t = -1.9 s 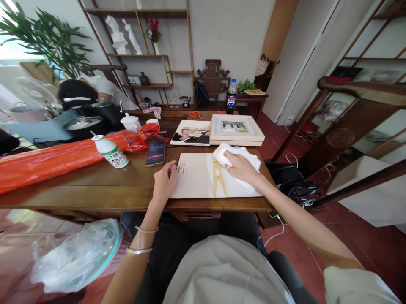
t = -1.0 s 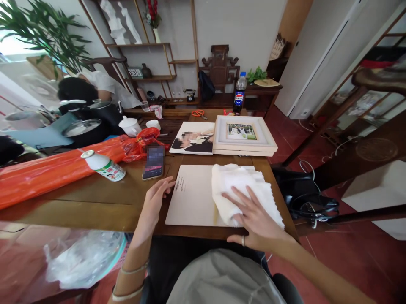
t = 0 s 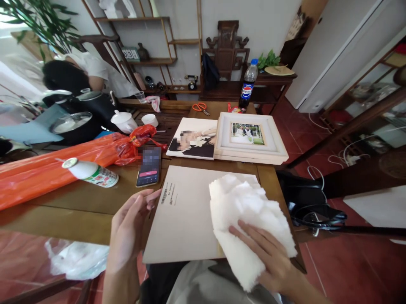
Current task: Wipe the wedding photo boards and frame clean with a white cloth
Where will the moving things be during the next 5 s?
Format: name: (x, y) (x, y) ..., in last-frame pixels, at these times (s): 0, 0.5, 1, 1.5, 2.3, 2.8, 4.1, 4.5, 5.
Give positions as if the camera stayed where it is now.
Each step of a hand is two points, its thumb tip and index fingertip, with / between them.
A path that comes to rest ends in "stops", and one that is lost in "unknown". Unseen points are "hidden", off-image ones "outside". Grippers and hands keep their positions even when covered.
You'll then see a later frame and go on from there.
white cloth: (249, 221) (261, 242) (352, 205) (279, 203) (265, 211) (261, 222) stops
dark wedding photo board with beige back: (204, 215) (193, 217) (232, 157) (225, 192) (187, 220) (177, 224) (179, 172) (183, 160) (185, 164)
white wedding portrait photo board: (193, 138) (193, 138) (193, 138) (193, 138) (193, 138) (190, 138) (187, 129) (186, 128) (191, 136)
left hand: (143, 194)/(152, 191) (139, 189)/(151, 186) (185, 189)/(162, 153) (198, 286)/(202, 224) (154, 273)/(157, 241) (149, 276)/(147, 249) (169, 190)/(163, 178) (180, 169)/(174, 163) (190, 165)/(181, 161)
right hand: (254, 261)/(236, 232) (264, 295)/(244, 255) (293, 227)/(324, 207) (259, 216)/(263, 198) (263, 252)/(247, 245) (196, 160)/(190, 146) (184, 139)/(174, 132) (184, 137)/(174, 131) (183, 152)/(177, 142)

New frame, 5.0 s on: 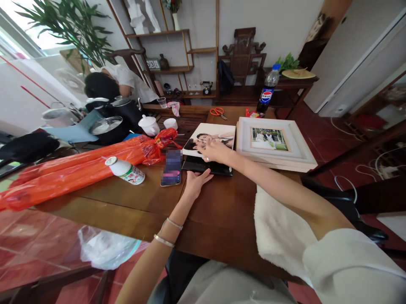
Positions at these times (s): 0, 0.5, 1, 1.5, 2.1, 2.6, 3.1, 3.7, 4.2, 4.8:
white cloth: (282, 234) (282, 234) (282, 234) (282, 234) (282, 234) (282, 234) (282, 234) (282, 234) (284, 231) (218, 213)
dark wedding photo board with beige back: (207, 167) (195, 165) hidden hidden hidden hidden hidden hidden hidden hidden
framed garden wedding photo: (270, 139) (270, 139) (270, 139) (270, 139) (267, 140) (267, 141) (270, 138) (331, 155) (378, 208) (324, 235)
left hand: (212, 169)/(202, 164) (208, 166)/(207, 167) (208, 160)/(206, 161) (208, 161)/(209, 166) (203, 140)/(195, 142) (212, 136)/(206, 133) (243, 142)/(236, 145) (257, 154)/(256, 165) (256, 240)/(258, 221) (187, 217)/(201, 205)
right hand: (205, 155)/(199, 146) (204, 163)/(199, 149) (213, 161)/(200, 152) (212, 160)/(204, 149) (296, 150)/(298, 149) (297, 150)/(297, 152) (303, 148)/(302, 151) (387, 188)/(390, 182) outside outside

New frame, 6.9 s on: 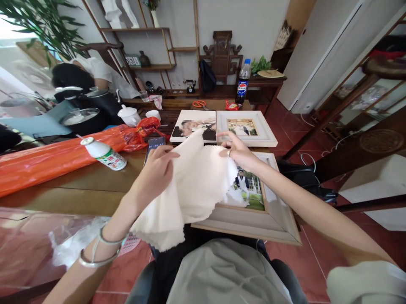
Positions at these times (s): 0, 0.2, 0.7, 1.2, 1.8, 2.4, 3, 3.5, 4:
white cloth: (189, 186) (193, 181) (184, 198) (182, 198) (187, 164) (218, 105) (218, 126) (220, 131) (226, 145)
left hand: (174, 162)/(185, 159) (218, 191)/(216, 167) (195, 159)/(195, 164) (193, 146)/(186, 158) (199, 168)/(192, 159) (186, 172)/(172, 174) (161, 138)/(159, 140) (160, 130)/(156, 132) (133, 76)/(133, 91)
right hand: (221, 155)/(217, 138) (214, 157)/(211, 144) (210, 156)/(208, 149) (203, 149)/(203, 151) (193, 130)/(195, 138) outside/(261, 16) (289, 76)/(298, 83) (313, 88)/(318, 93) unknown

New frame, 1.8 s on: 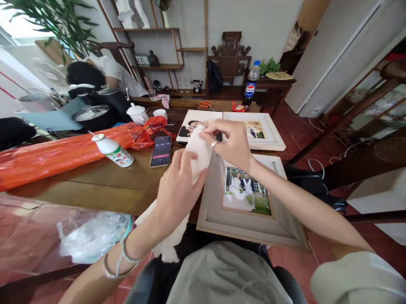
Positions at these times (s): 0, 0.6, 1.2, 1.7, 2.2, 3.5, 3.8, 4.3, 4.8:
white cloth: (193, 165) (230, 107) (226, 127) (230, 133) (234, 146) (240, 172) (239, 187) (240, 192) (228, 180)
left hand: (206, 169)/(199, 160) (193, 173)/(178, 175) (169, 138)/(167, 140) (169, 130)/(165, 131) (147, 76)/(145, 91) (180, 152)/(189, 155) (170, 210)/(191, 207) (189, 203)/(194, 188) (192, 155)/(193, 152)
right hand: (201, 131)/(203, 139) outside/(282, 18) (302, 79)/(312, 87) (329, 92)/(333, 97) unknown

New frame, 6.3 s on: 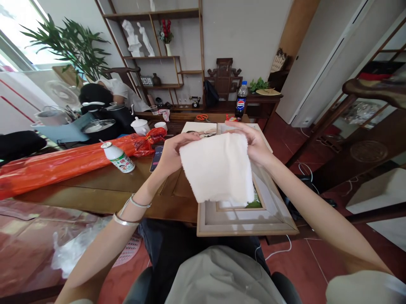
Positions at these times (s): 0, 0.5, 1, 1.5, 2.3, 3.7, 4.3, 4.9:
white cloth: (217, 167) (235, 161) (219, 161) (213, 177) (194, 161) (188, 165) (186, 164) (189, 203)
framed garden wedding photo: (244, 205) (244, 205) (244, 205) (244, 205) (244, 205) (226, 186) stops
left hand: (202, 150)/(201, 140) (197, 143)/(194, 135) (218, 155)/(218, 151) (198, 162)/(200, 157) (191, 156)/(185, 144) (201, 177)/(204, 179) (196, 182)/(201, 182) (211, 221)/(214, 220)
right hand: (229, 148)/(226, 131) (240, 135)/(239, 129) (218, 154)/(215, 144) (229, 161)/(229, 152) (230, 174)/(228, 168) (254, 188)/(244, 179) (253, 190)/(242, 185) (254, 190)/(243, 180)

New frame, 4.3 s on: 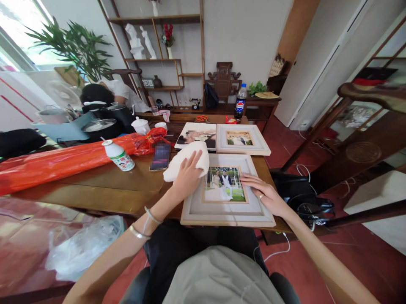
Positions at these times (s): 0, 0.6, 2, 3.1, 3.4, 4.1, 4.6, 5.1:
white cloth: (187, 162) (189, 200) (190, 154) (199, 172) (202, 192) (217, 212) (226, 155) (189, 160)
framed garden wedding photo: (225, 184) (228, 183) (223, 181) (229, 183) (230, 182) (222, 175) (224, 184) (223, 180)
left hand: (196, 179)/(200, 180) (210, 218)/(213, 217) (204, 167)/(205, 164) (214, 195)/(218, 191) (219, 220)/(221, 214) (239, 242)/(238, 230) (233, 172)/(239, 169) (200, 176)/(207, 176)

